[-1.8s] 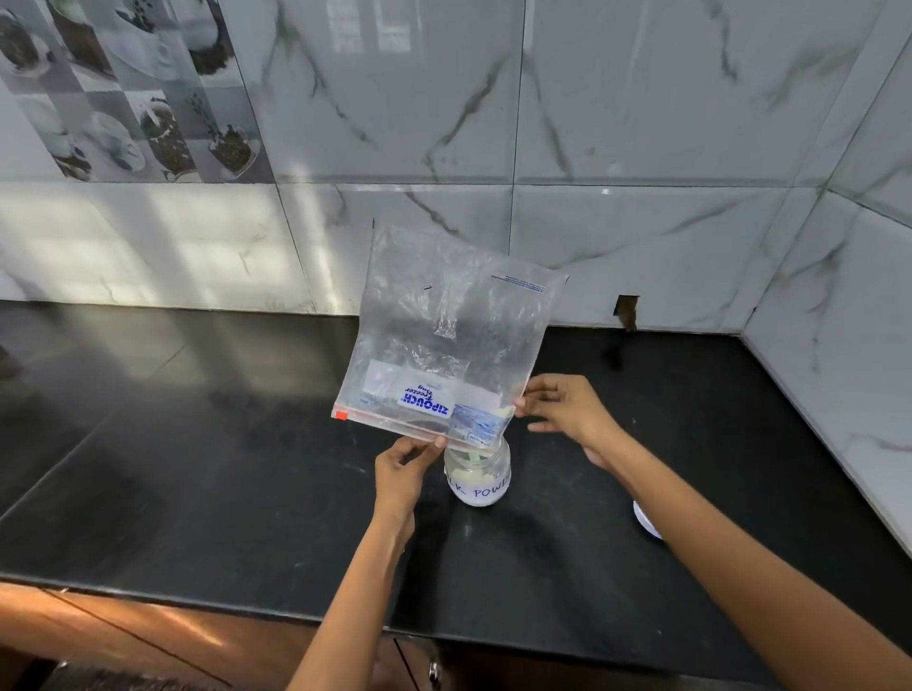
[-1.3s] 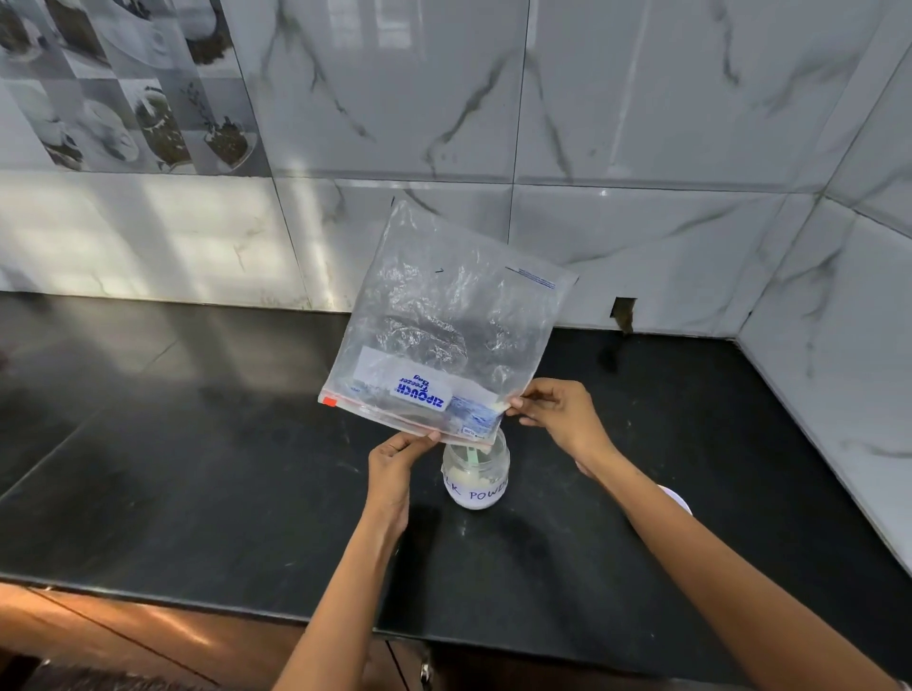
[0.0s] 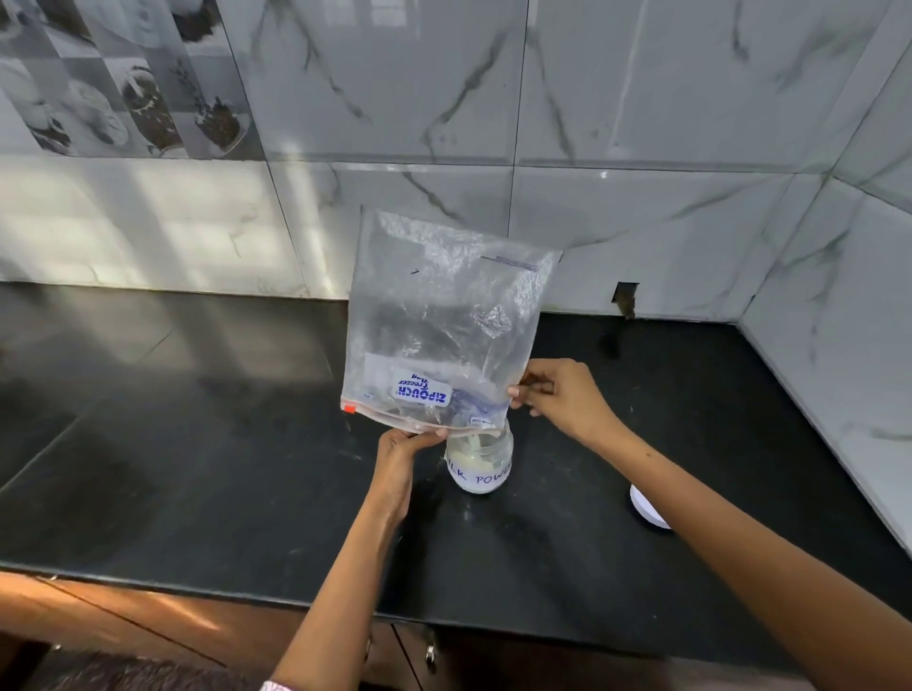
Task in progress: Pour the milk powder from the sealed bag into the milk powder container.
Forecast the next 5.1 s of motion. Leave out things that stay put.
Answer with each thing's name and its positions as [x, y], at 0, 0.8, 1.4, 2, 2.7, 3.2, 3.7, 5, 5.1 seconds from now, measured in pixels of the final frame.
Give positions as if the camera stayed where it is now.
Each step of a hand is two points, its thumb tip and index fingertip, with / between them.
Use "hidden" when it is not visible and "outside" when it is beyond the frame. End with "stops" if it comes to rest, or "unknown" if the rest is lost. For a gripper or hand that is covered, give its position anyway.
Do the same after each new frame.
clear zip bag labeled milk powder: [443, 322] [459, 341] [435, 373] [433, 372] [430, 391] [436, 375] [439, 373] [455, 378] [454, 378]
left hand: [449, 433]/[451, 410] [447, 405]/[451, 399] [446, 426]/[450, 412] [445, 428]/[445, 412] [436, 417]/[433, 399] [448, 412]/[447, 407] [449, 412]/[451, 398] [450, 388]/[448, 395] [452, 380]/[448, 388]
right hand: [513, 384]/[513, 385] [522, 362]/[523, 362] [501, 401]/[501, 390] [489, 401]/[495, 397] [497, 402]/[498, 400] [507, 401]/[505, 395] [507, 409]/[507, 404] [511, 407]/[517, 393] [511, 404]/[520, 375]

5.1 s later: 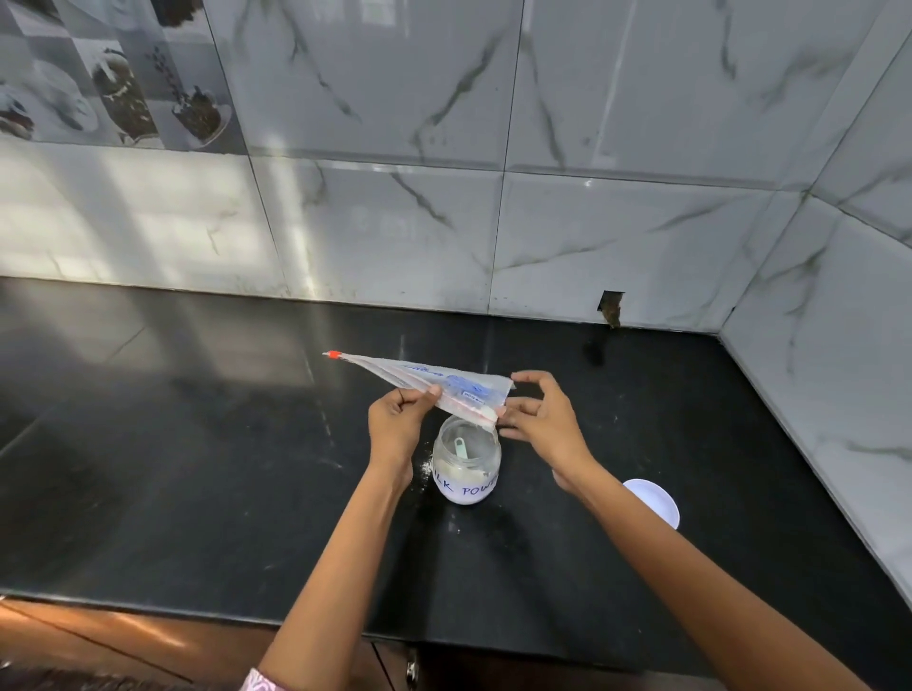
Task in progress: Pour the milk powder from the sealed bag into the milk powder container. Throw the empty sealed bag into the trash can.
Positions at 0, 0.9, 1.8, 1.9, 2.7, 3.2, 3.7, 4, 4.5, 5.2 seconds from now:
clear zip bag labeled milk powder: [442, 386] [471, 341] [461, 328] [461, 333] [382, 504] outside outside outside outside outside
left hand: [439, 388]/[436, 396] [394, 337]/[397, 335] [389, 332]/[389, 344] [388, 339]/[383, 347] [300, 536]/[298, 534] outside outside outside outside outside
right hand: [499, 413]/[509, 384] [528, 285]/[519, 298] [533, 320]/[535, 324] [530, 329]/[537, 327] [452, 526]/[454, 515] outside outside outside outside outside

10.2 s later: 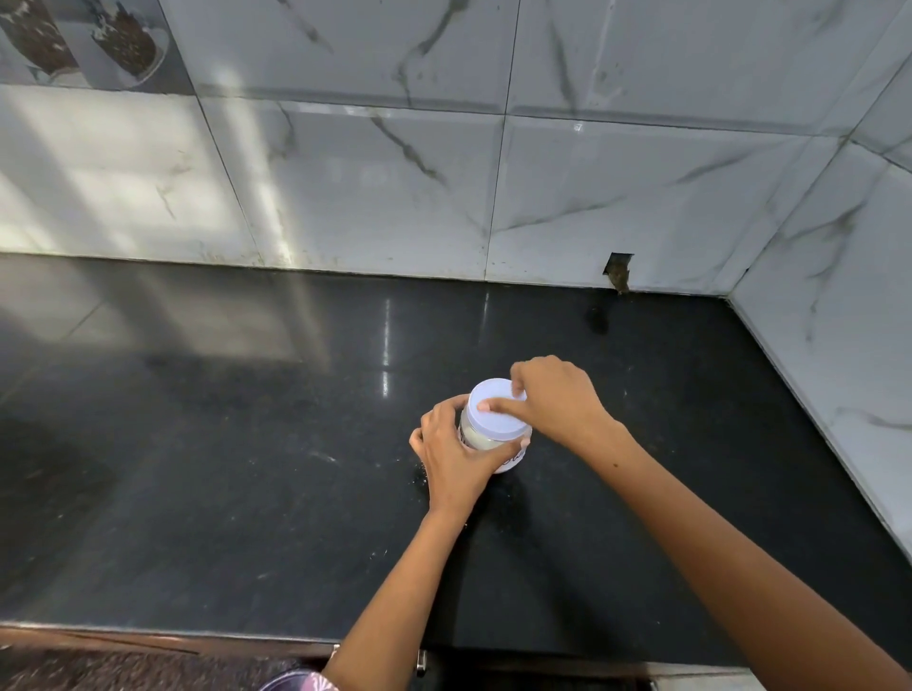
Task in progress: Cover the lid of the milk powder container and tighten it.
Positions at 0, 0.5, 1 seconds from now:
clear milk powder jar: [493, 442] [486, 437] [508, 378]
white round jar lid: [497, 407] [491, 403] [511, 344]
left hand: [530, 441]/[480, 401] [515, 441]/[481, 403] [525, 378]/[496, 352]
right hand: [480, 403]/[521, 397] [472, 422]/[503, 384] [495, 358]/[519, 330]

